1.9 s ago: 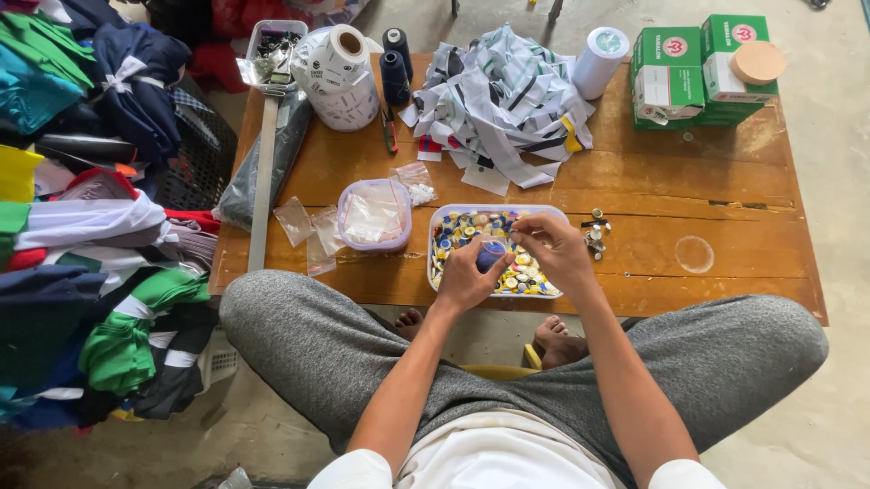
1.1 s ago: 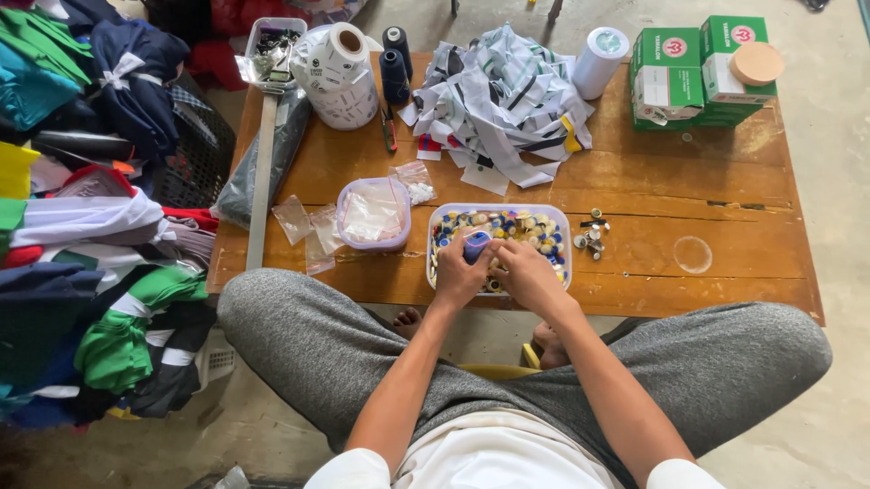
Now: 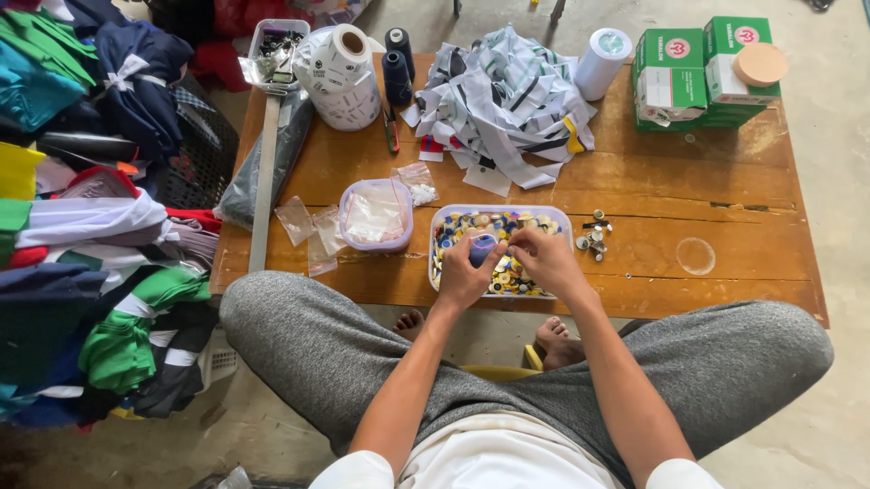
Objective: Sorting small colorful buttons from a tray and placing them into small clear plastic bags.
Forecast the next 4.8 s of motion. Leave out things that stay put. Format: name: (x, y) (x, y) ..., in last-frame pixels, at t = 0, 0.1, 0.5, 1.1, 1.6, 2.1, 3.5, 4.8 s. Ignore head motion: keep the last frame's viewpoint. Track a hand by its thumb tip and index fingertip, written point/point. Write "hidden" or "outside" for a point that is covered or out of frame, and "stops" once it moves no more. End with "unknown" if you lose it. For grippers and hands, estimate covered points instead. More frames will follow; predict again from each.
small plastic bag of blue buttons: (483, 249) (483, 248) (486, 252) (489, 253) (488, 247) (489, 246) (481, 186) (448, 176)
left hand: (511, 244)/(492, 248) (508, 244)/(492, 249) (513, 250)/(492, 256) (510, 247)/(502, 252) (507, 250)/(505, 241) (505, 250)/(503, 239) (466, 222)/(450, 202) (468, 233)/(469, 215)
right hand: (510, 251)/(507, 241) (514, 259)/(507, 248) (512, 238)/(510, 227) (501, 250)/(493, 236) (501, 251)/(493, 236) (504, 247)/(493, 234) (489, 178)/(494, 166) (449, 156)/(443, 146)

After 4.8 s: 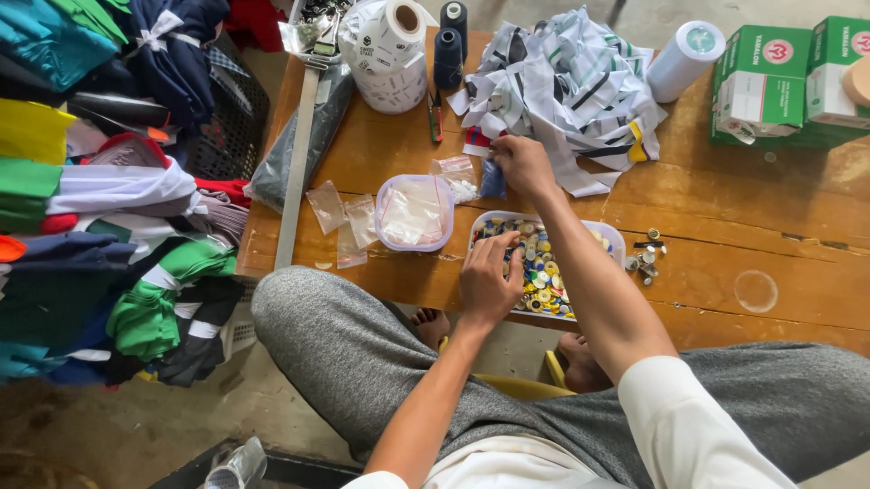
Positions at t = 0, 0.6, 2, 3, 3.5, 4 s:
small clear zip bag: hidden hidden (421, 201) (559, 283) (548, 291) (554, 293)
left hand: (517, 252)/(520, 234) (507, 234)/(513, 225) (431, 199)/(427, 193) (570, 286)/(570, 279) (569, 291)/(569, 290) (565, 293)/(572, 284)
right hand: (498, 155)/(492, 144) (564, 206)/(549, 184) (585, 303)/(571, 280) (587, 294)/(579, 277) (578, 300)/(571, 284) (573, 305)/(570, 298)

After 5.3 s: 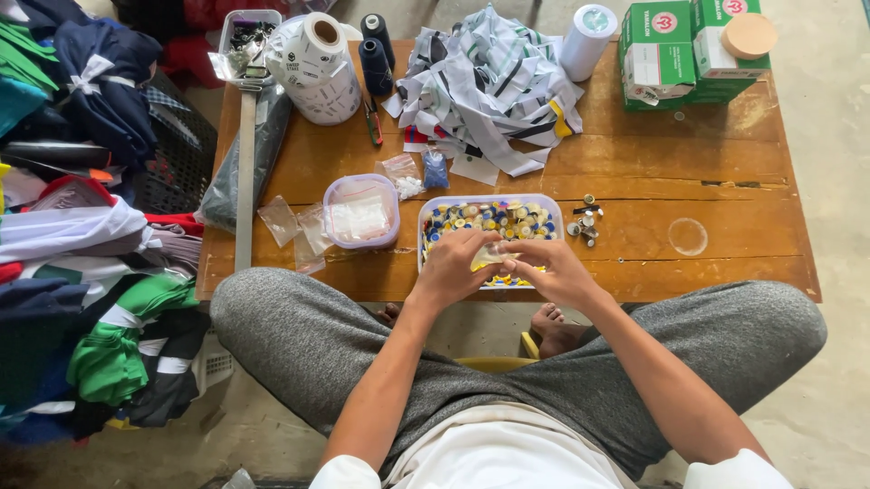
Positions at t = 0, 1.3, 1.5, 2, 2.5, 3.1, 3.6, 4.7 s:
small clear zip bag: (491, 254) (491, 234) (489, 234) (485, 236) (490, 253) (487, 239) stops
left hand: (503, 267)/(503, 237) (473, 222)/(469, 207) (471, 220)/(468, 207) (500, 248)/(490, 208) (505, 259)/(509, 231) (504, 248)/(495, 214) (500, 244)/(486, 206) (497, 247)/(488, 216)
right hand: (507, 262)/(492, 245) (516, 250)/(501, 222) (517, 251)/(504, 221) (514, 258)/(500, 230) (517, 264)/(492, 242) (504, 274)/(497, 244) (504, 254)/(497, 242) (514, 232)/(505, 216)

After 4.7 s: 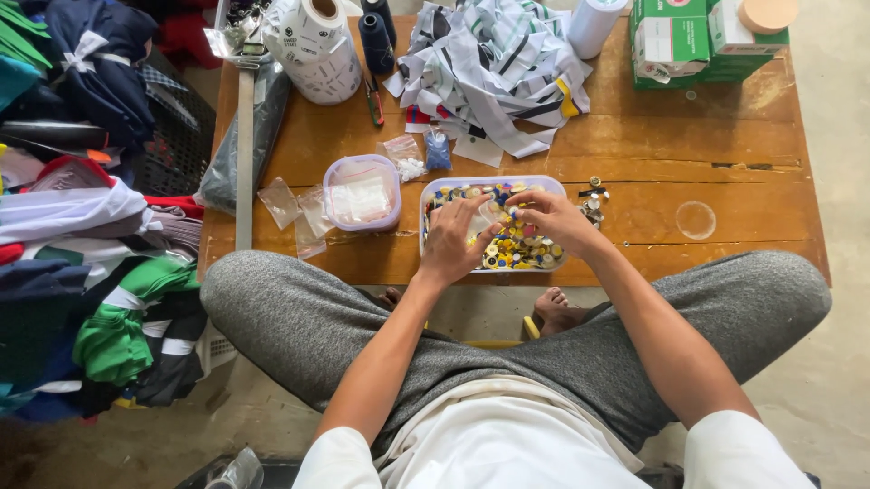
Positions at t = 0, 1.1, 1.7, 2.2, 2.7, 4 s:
small clear zip bag: (485, 216) (488, 218) (485, 219) (493, 227) (466, 208) (467, 210)
left hand: (501, 229)/(491, 196) (503, 231)/(493, 200) (501, 227)/(487, 202) (508, 237)/(499, 208) (487, 209)/(472, 188) (487, 211)/(473, 186)

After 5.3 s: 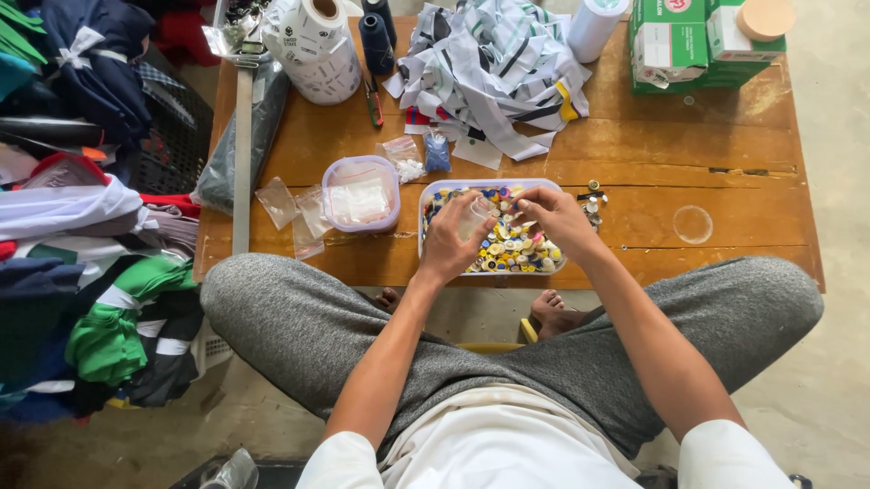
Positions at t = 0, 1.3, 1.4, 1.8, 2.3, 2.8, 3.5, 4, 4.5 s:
small clear zip bag: (474, 219) (486, 227) (486, 227) (485, 233) (489, 236) (498, 217) (483, 232) (483, 230) (449, 201)
left hand: (497, 220)/(482, 194) (504, 235)/(494, 210) (503, 235)/(494, 209) (505, 237)/(498, 211) (506, 241)/(502, 213) (499, 243)/(486, 202) (505, 242)/(500, 212) (504, 236)/(498, 208) (463, 197)/(447, 175)
right hand: (519, 206)/(512, 201) (497, 230)/(493, 221) (498, 228)/(493, 219) (500, 235)/(490, 220) (500, 237)/(492, 232) (519, 213)/(513, 208) (501, 236)/(489, 228) (502, 231)/(491, 219) (488, 219)/(478, 198)

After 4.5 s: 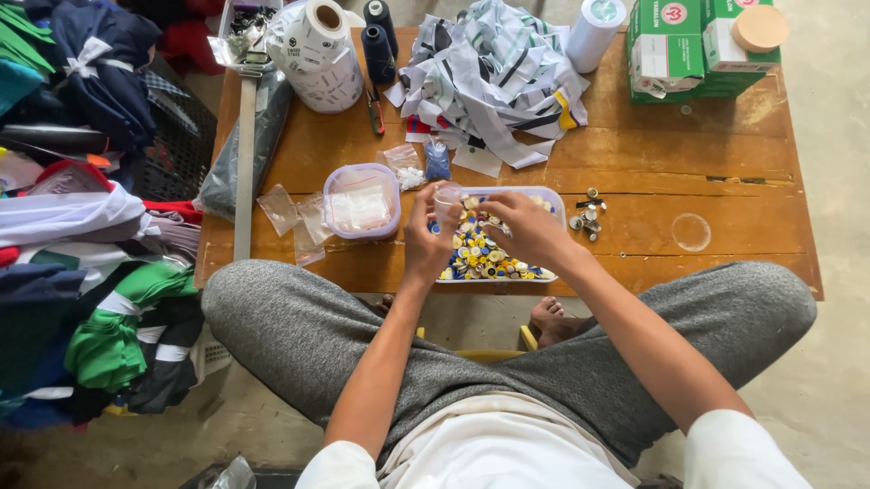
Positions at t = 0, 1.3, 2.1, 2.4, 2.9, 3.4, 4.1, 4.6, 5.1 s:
small clear zip bag: (447, 208) (437, 200) (454, 207) (464, 214) (484, 220) (492, 234) (459, 214) stops
left hand: (461, 204)/(446, 182) (451, 198)/(435, 182) (472, 207)/(451, 185) (481, 210)/(466, 189) (504, 230)/(484, 203) (510, 248)/(497, 217) (473, 207)/(460, 193) stops
right hand: (486, 226)/(476, 205) (516, 235)/(498, 228) (498, 244)/(498, 245) (508, 241)/(505, 242) (527, 228)/(515, 219) (511, 227)/(503, 218) (495, 262)/(477, 249) (501, 238)/(493, 222) (513, 229)/(506, 208)

